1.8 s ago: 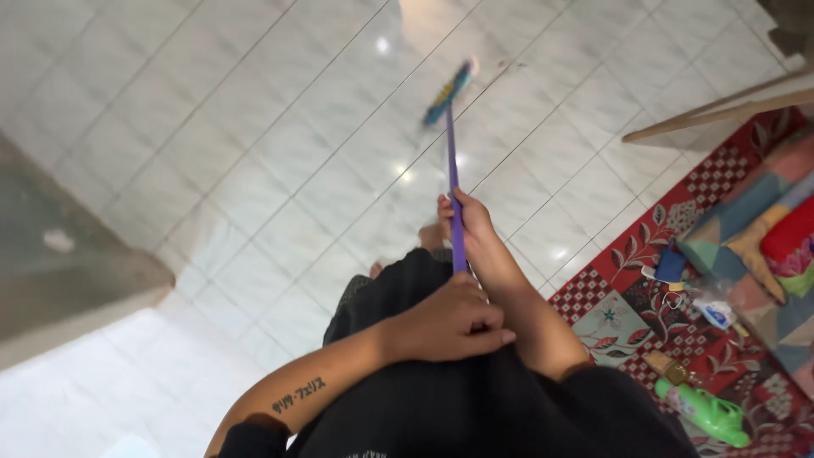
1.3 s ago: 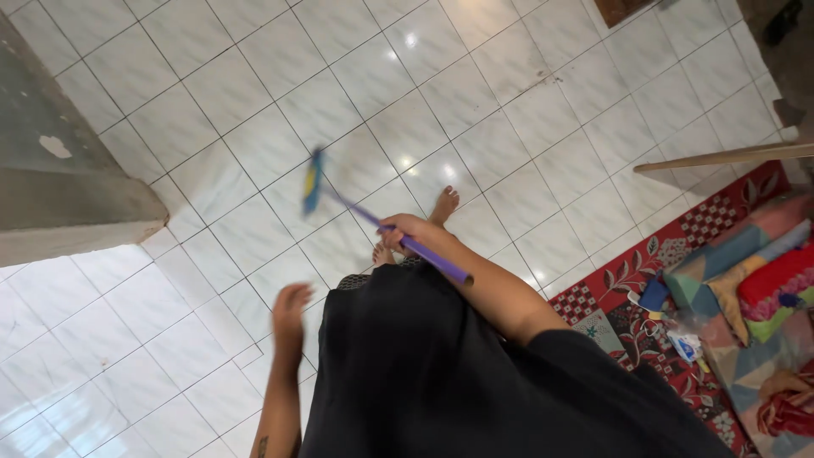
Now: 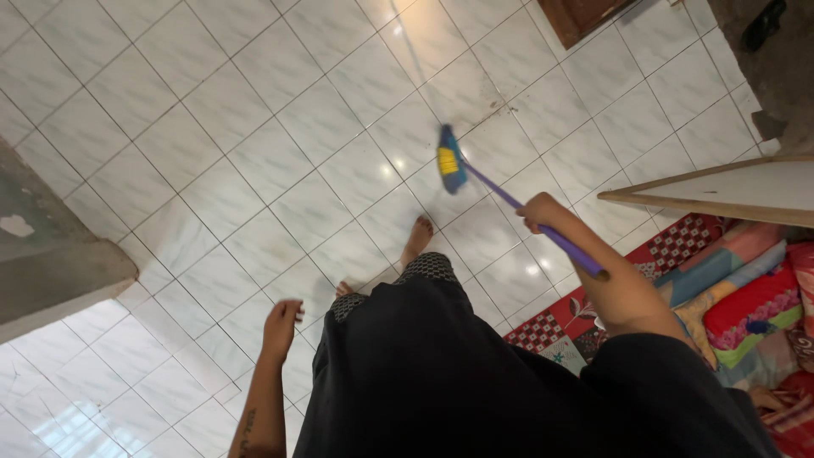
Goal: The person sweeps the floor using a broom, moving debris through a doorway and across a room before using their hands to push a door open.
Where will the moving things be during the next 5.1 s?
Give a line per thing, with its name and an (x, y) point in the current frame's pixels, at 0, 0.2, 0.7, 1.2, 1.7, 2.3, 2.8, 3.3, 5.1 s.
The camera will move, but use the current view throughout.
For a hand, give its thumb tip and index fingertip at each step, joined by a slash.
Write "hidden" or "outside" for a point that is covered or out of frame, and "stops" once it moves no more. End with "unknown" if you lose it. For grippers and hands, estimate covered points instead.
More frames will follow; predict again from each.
purple-handled broom with blue and yellow head: (496, 188) (539, 172) (452, 203) (437, 183) (551, 155) (396, 182) (493, 160) (469, 157) (518, 83)
left hand: (295, 303)/(301, 303) (296, 319)/(301, 321) (319, 288)/(327, 291) (323, 303)/(331, 309) (341, 283)/(346, 290) (332, 255)/(338, 261) (399, 198)/(401, 184) (363, 210)/(414, 226) (332, 139)/(336, 150)
right hand: (522, 223)/(525, 222) (552, 196)/(562, 207) (483, 221)/(496, 229) (471, 214)/(465, 209) (561, 181)/(570, 191) (428, 208)/(430, 212) (519, 196)/(516, 188) (491, 178)/(492, 184) (526, 106)/(528, 113)

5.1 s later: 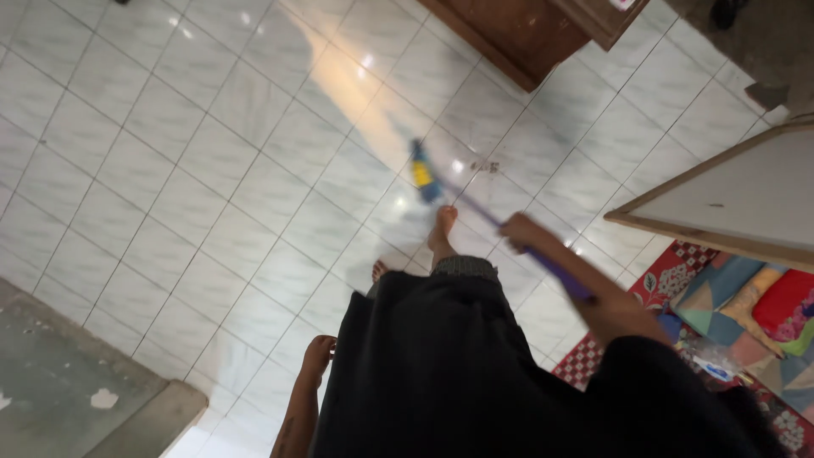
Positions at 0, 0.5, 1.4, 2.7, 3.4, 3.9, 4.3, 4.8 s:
purple-handled broom with blue and yellow head: (483, 214) (554, 195) (598, 195) (736, 275) (471, 158) (579, 164) (556, 148) (501, 115)
left hand: (333, 332)/(339, 333) (347, 275)/(351, 275) (358, 233)/(363, 238) (374, 198)/(373, 204) (357, 245)/(358, 252) (346, 246)/(347, 252) (333, 196)/(335, 202) (309, 169)/(313, 177)
right hand: (496, 235)/(501, 239) (572, 213)/(576, 222) (610, 223)/(605, 232) (713, 303)/(707, 316) (490, 186)/(490, 197) (586, 198)/(592, 205) (568, 170)/(570, 183) (503, 152)/(508, 155)

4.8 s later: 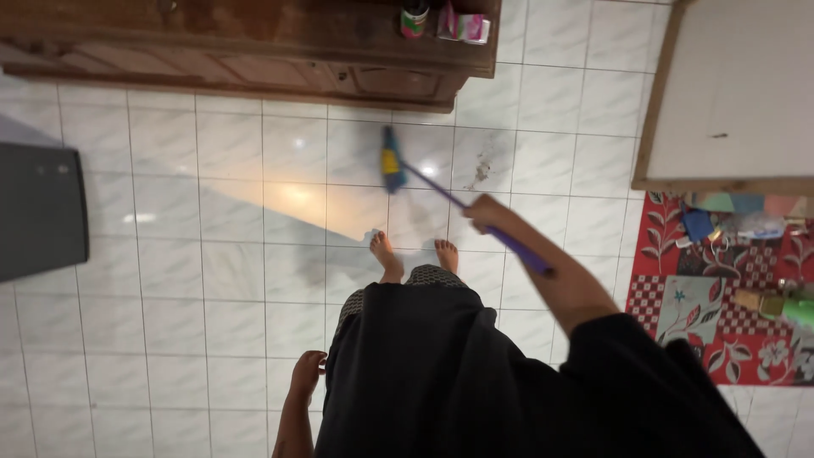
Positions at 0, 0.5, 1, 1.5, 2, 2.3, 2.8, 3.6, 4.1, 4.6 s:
purple-handled broom with blue and yellow head: (445, 193) (537, 231) (596, 273) (580, 308) (567, 170) (623, 81) (596, 174) (605, 118) (631, 83) (624, 80)
left hand: (323, 348)/(329, 348) (340, 260)/(342, 260) outside/(805, 437) (591, 270)/(572, 267) (588, 100)/(568, 100) (642, 49)/(619, 40) (620, 109)/(600, 94) (617, 90)/(595, 81) (640, 90)/(618, 76) (643, 73)/(621, 72)
right hand: (466, 223)/(472, 221) (554, 258)/(553, 249) (606, 302)/(587, 303) (518, 285)/(524, 289) (518, 139)/(516, 150) (568, 61)/(561, 69) (531, 162)/(527, 168) (545, 96)/(538, 109) (564, 82)/(557, 93) (567, 79)/(556, 93)

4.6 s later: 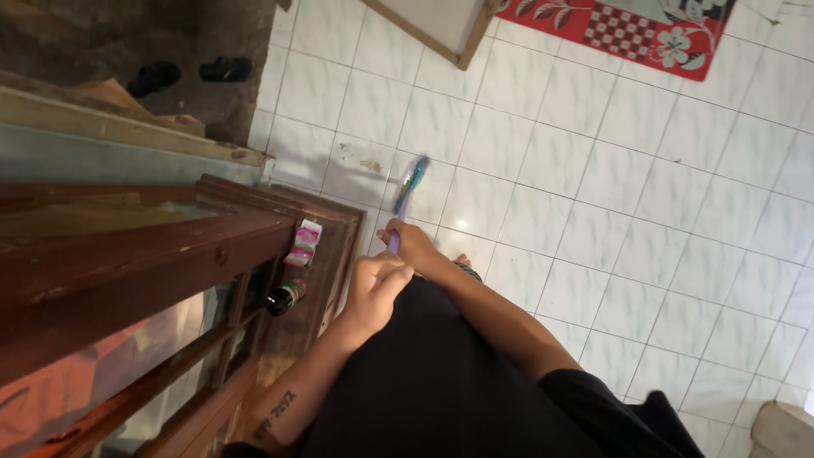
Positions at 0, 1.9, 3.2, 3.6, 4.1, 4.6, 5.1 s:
purple-handled broom with blue and yellow head: (401, 216) (635, 144) (673, 65) (679, 54) (516, 58) (493, 73) (462, 178)
white door with wooden frame: (435, 23) outside outside stops
left hand: (409, 272)/(402, 286) outside outside (701, 87)/(698, 99) (542, 66)/(526, 88) (492, 96)/(479, 124) (424, 155)/(430, 163)
right hand: (383, 235)/(391, 238) (631, 206)/(640, 196) (692, 111)/(679, 104) (648, 107)/(645, 93) (480, 128)/(477, 106) (458, 126)/(475, 129) (443, 198)/(446, 193)

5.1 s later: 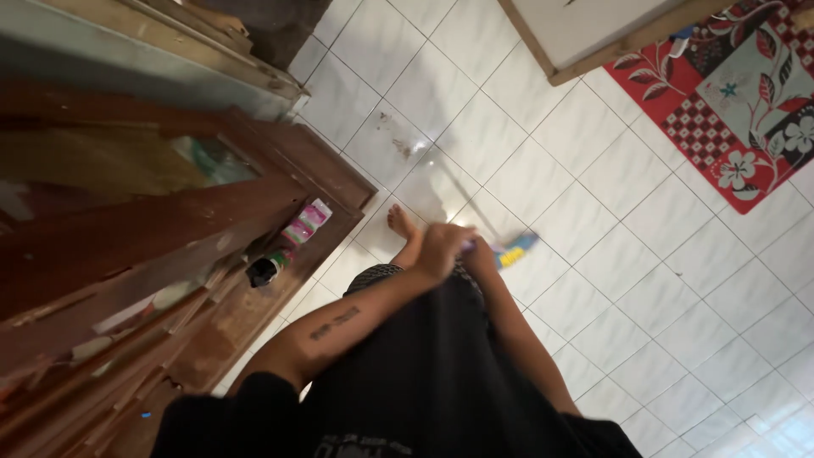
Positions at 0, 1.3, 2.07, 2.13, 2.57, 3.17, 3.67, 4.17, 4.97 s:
purple-handled broom with blue and yellow head: (490, 249) (367, 191) (347, 133) (347, 134) (475, 232) (453, 149) (516, 149) (598, 199) (447, 57)
left hand: (469, 234)/(470, 241) (361, 247)/(352, 266) (364, 233)/(352, 246) (364, 243)/(352, 256) (427, 266)/(406, 275) (400, 156)/(394, 179) (501, 180)/(491, 210) (572, 195)/(561, 207) (444, 121)/(436, 151)
right hand: (460, 244)/(465, 238) (357, 204)/(366, 200) (337, 154)/(347, 157) (337, 158)/(348, 158) (449, 238)/(461, 239) (417, 162)/(419, 160) (465, 167)/(469, 170) (540, 205)/(550, 204) (409, 106)/(419, 108)

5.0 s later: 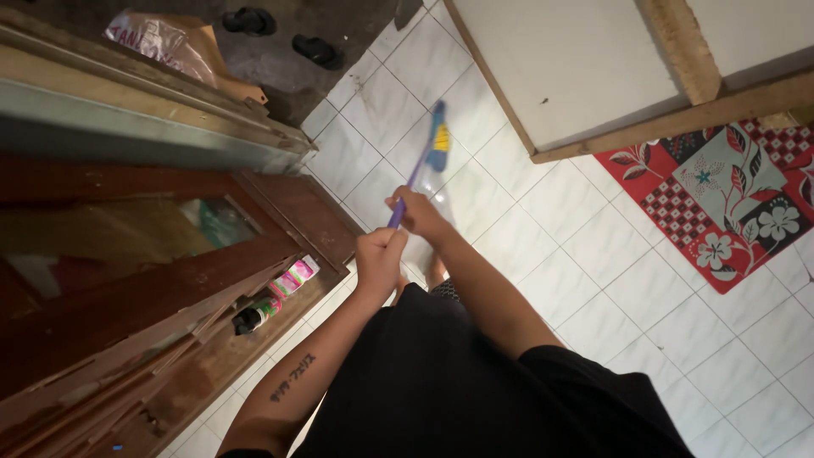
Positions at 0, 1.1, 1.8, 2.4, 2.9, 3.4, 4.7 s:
purple-handled broom with blue and yellow head: (417, 173) (433, 244) (438, 309) (367, 282) (327, 252) (382, 298) (348, 190)
left hand: (403, 233)/(395, 256) (397, 259)/(396, 271) (395, 338)/(389, 348) (337, 313)/(335, 317) (337, 328)/(328, 341) (367, 363)/(349, 376) (355, 236)/(345, 249)
right hand: (388, 201)/(398, 202) (397, 247)/(401, 238) (419, 313)/(425, 305) (349, 277)/(352, 270) (338, 265)/(341, 252) (390, 304)/(391, 292) (347, 205)/(351, 203)

